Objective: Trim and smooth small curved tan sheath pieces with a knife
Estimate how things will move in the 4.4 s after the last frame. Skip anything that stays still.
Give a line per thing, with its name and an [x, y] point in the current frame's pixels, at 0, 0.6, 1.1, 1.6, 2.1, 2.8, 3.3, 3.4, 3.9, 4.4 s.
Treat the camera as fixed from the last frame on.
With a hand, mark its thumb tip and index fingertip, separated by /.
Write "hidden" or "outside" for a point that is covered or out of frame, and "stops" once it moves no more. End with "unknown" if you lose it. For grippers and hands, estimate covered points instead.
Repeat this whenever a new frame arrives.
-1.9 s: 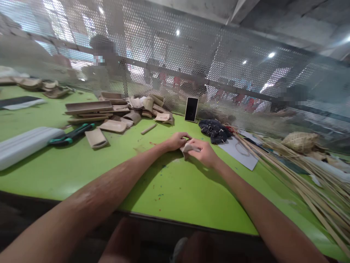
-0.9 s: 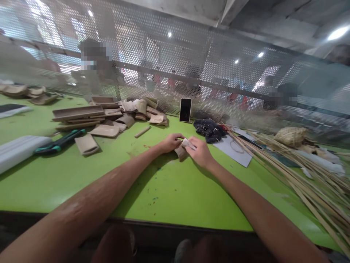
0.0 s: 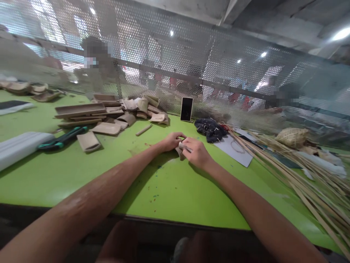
right hand: [181, 148]/[179, 153] [183, 148]/[180, 150] [183, 148]/[180, 151] [180, 149]/[176, 150] [182, 148]/[178, 150] [181, 148]/[176, 148] [180, 149]/[173, 148] [180, 148]/[174, 147] [180, 150]/[173, 148] [185, 146]/[179, 144]

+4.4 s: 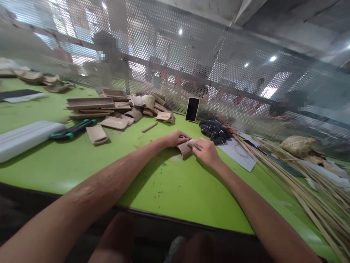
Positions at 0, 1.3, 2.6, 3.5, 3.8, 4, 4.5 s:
small folded grey-white sandpaper: [192, 144] [184, 147] [190, 145] [185, 147] [184, 148] [184, 148] [188, 145]
right hand: [190, 147]/[185, 145] [187, 150]/[183, 150] [187, 150]/[186, 151] [185, 150]/[185, 153] [185, 149]/[185, 153] [185, 149]/[185, 153] [187, 147]/[185, 148]

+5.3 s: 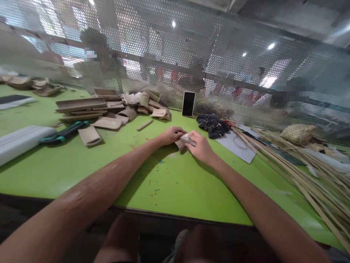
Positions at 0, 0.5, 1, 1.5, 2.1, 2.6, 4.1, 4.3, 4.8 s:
small folded grey-white sandpaper: [188, 139] [182, 141] [180, 144] [182, 141] [181, 141] [188, 139] [189, 137] stops
right hand: [186, 144]/[186, 144] [185, 143]/[179, 146] [185, 143]/[178, 147] [185, 142]/[180, 147] [185, 142]/[179, 146] [187, 142]/[182, 145] [193, 140]/[185, 136] [193, 141]/[185, 137] [196, 137]/[191, 138]

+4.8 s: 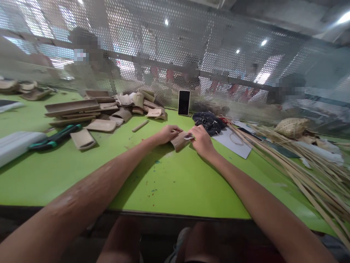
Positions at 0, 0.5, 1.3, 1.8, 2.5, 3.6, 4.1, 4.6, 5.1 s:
small folded grey-white sandpaper: [188, 137] [187, 138] [186, 137] [186, 137] [179, 140] [182, 137] [186, 135] [189, 134] [186, 136]
right hand: [193, 135]/[188, 136] [192, 136]/[191, 142] [190, 136]/[187, 141] [190, 136]/[184, 141] [182, 140]/[180, 146] [186, 136]/[181, 138] [185, 134]/[185, 136] [188, 135]/[188, 135] [184, 139]/[184, 138]

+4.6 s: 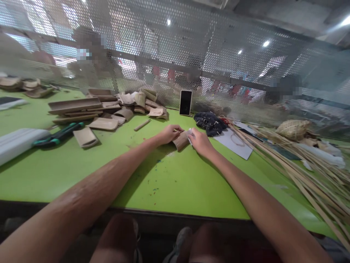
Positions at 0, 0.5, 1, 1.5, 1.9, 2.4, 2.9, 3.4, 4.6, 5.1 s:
small folded grey-white sandpaper: [190, 134] [187, 136] [184, 137] [182, 139] [181, 139] [181, 138] [181, 143] [187, 138] [193, 135] [184, 141]
right hand: [189, 135]/[189, 135] [185, 139]/[185, 138] [183, 139]/[184, 141] [184, 141]/[183, 143] [181, 142]/[181, 146] [178, 140]/[180, 144] [178, 142]/[180, 146] [183, 140]/[184, 142] [191, 139]/[187, 139] [189, 141]/[186, 142]

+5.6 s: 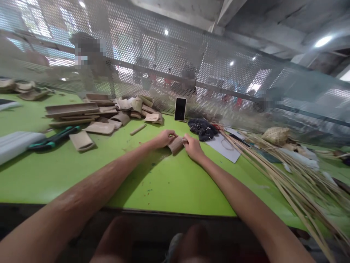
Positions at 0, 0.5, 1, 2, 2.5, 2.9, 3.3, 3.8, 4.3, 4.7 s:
small folded grey-white sandpaper: [185, 140] [182, 142] [173, 148] [173, 146] [180, 141] [179, 142] [174, 145] [175, 147] [181, 143] [194, 139]
right hand: [184, 144]/[180, 143] [181, 144]/[178, 145] [176, 147]/[175, 150] [172, 149]/[172, 151] [178, 143]/[178, 145] [177, 143]/[177, 144] [173, 146]/[173, 145] [175, 148]/[174, 146] [180, 145]/[179, 144] [191, 141]/[191, 136]

